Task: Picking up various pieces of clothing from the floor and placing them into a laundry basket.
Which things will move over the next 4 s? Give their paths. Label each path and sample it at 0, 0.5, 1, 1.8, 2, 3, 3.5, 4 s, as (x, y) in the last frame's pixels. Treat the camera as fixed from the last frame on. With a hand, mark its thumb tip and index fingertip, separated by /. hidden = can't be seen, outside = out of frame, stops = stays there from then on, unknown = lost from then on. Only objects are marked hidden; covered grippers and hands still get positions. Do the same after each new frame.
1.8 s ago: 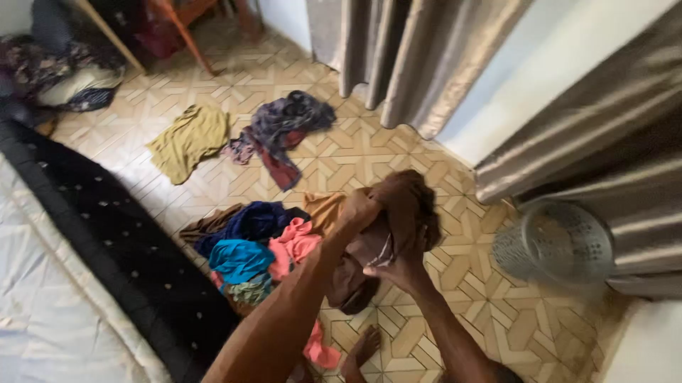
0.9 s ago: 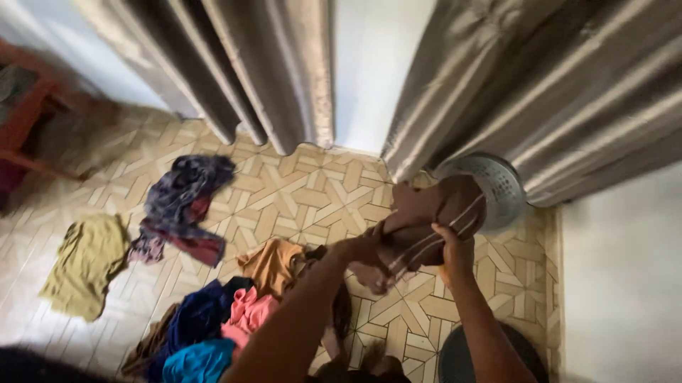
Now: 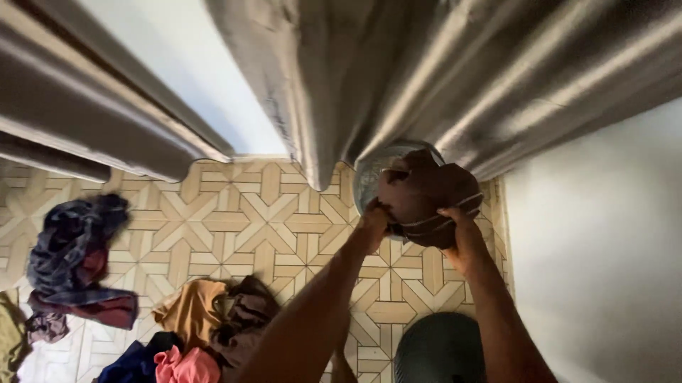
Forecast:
dark brown garment with white stripes: (426, 200) (195, 268) stops
grey plastic laundry basket: (386, 173) (386, 173) (421, 170) (374, 224) (346, 236) (244, 244) (236, 231) (236, 231)
left hand: (388, 207)/(393, 203) (389, 188)/(381, 173) (391, 178)/(365, 169) (321, 233)/(314, 230) (288, 251)/(287, 249) (178, 297)/(172, 292) (184, 285)/(172, 283) (202, 315)/(198, 313)
right hand: (444, 210)/(443, 207) (426, 199)/(444, 196) (444, 199)/(459, 176) (423, 230)/(428, 209) (394, 232)/(396, 211) (253, 233)/(252, 207) (216, 252)/(215, 242) (211, 294)/(210, 292)

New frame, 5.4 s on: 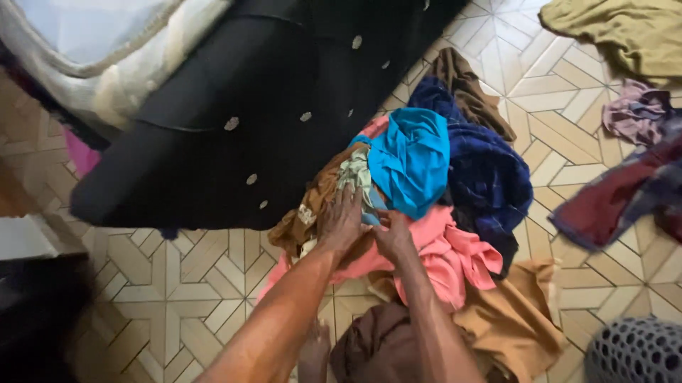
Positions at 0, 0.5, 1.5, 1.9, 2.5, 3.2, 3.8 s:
small pale green cloth: (357, 178) (351, 179) (513, 304) outside outside stops
left hand: (369, 226)/(358, 187) (357, 215)/(363, 205) (551, 272)/(516, 265) outside outside (480, 271)/(483, 262) (381, 215)/(384, 213)
right hand: (375, 226)/(380, 210) (372, 215)/(380, 199) (565, 335)/(566, 311) outside outside (513, 302)/(505, 291) (413, 228)/(422, 213)

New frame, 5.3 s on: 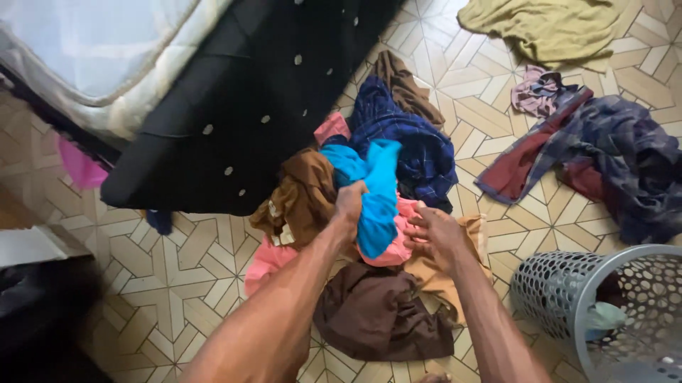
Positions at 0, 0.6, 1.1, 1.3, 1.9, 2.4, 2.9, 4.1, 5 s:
turquoise garment: (370, 191) (435, 250) (527, 253) (641, 307) outside outside outside (618, 332) (518, 275)
left hand: (376, 188)/(389, 196) (410, 252)/(394, 255) (457, 254)/(465, 202) (539, 310)/(565, 228) outside outside unknown
right hand: (419, 203)/(411, 215) (486, 231)/(483, 219) (642, 312)/(645, 271) outside outside outside outside (673, 380)/outside (515, 294)/(532, 274)

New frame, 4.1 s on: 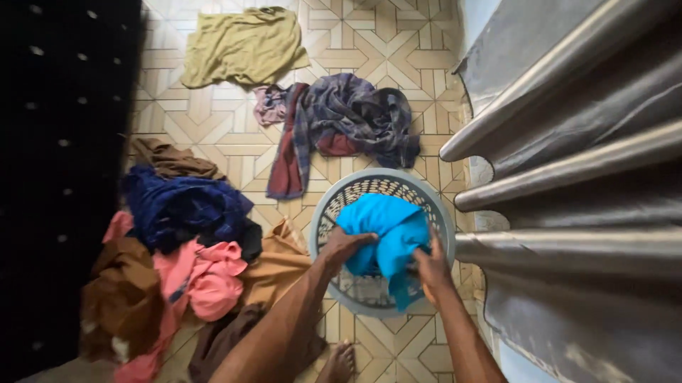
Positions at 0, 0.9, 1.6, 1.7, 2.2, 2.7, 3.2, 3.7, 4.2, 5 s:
turquoise garment: (386, 236) (369, 227) (359, 221) (359, 217) (374, 226) stops
mustard brown printed garment: (120, 300) (120, 300) (120, 300) (120, 300) (120, 300) (120, 300) (125, 294) (114, 280) (146, 311) (143, 351)
left hand: (375, 238)/(370, 216) (362, 233)/(367, 218) (357, 235)/(351, 216) (353, 232)/(352, 217) (260, 241)/(266, 231) (189, 293)/(185, 289) (146, 305)/(148, 293) (103, 290)/(112, 274) (54, 335)/(51, 306) (63, 225)/(107, 205)
right hand: (410, 247)/(425, 226) (372, 244)/(374, 221) (354, 231)/(358, 215) (351, 226)/(354, 213) (268, 228)/(269, 215) (214, 283)/(206, 281) (145, 292)/(133, 284) (102, 289)/(82, 261) (212, 246)/(215, 227) outside

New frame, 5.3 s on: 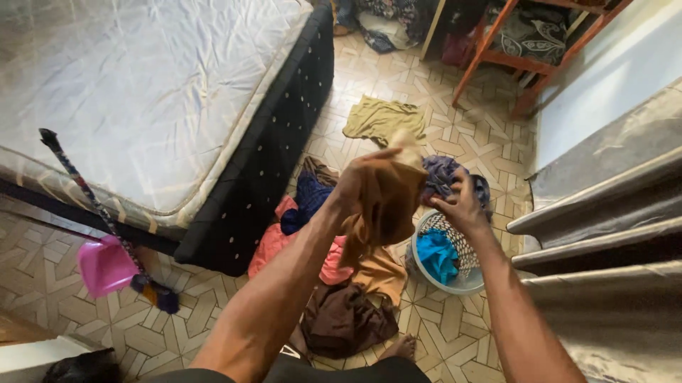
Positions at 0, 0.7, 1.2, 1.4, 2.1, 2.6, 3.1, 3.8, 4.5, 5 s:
mustard brown printed garment: (384, 202) (373, 211) (368, 190) (364, 183) (388, 213) (376, 196) (408, 138) (388, 239) (425, 203) (412, 215)
left hand: (379, 156)/(398, 146) (336, 155)/(347, 146) (398, 145)/(405, 121) (396, 140)/(400, 114) (352, 159)/(344, 153) (402, 135)/(408, 137) (364, 181)/(355, 181) (422, 171)/(411, 179) (397, 176)/(422, 193) (414, 190)/(421, 190)
right hand: (429, 197)/(454, 172) (419, 210)/(422, 187) (376, 227)/(390, 187) (384, 194)/(387, 184) (425, 158)/(422, 156) (409, 169)/(411, 157) (463, 63)/(452, 52) (421, 224)/(414, 210) (468, 181)/(430, 185) (454, 203)/(473, 190)

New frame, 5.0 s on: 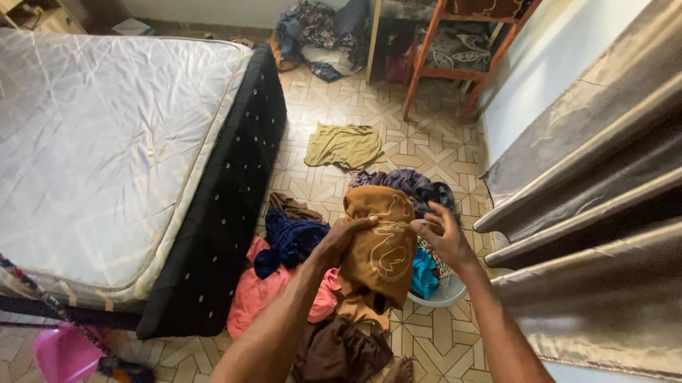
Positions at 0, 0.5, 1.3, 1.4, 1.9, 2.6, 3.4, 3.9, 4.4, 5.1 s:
mustard brown printed garment: (377, 245) (379, 262) (436, 259) (444, 262) (444, 257) (404, 263) (407, 261) (407, 261) hidden hidden
left hand: (375, 218)/(384, 216) (388, 222)/(398, 228) (422, 243)/(424, 248) (431, 249)/(432, 250) (439, 250)/(435, 250) (404, 275)/(405, 265) (404, 259)/(408, 256) (308, 279)/(311, 280) (284, 287)/(286, 289) (295, 286)/(291, 280)
right hand: (417, 224)/(434, 205) (421, 239)/(400, 232) (462, 259)/(441, 251) (471, 264)/(449, 259) (455, 265)/(456, 265) (402, 278)/(401, 270) (406, 261)/(406, 255) (310, 281)/(307, 275) (311, 283)/(306, 281) (306, 276)/(304, 273)

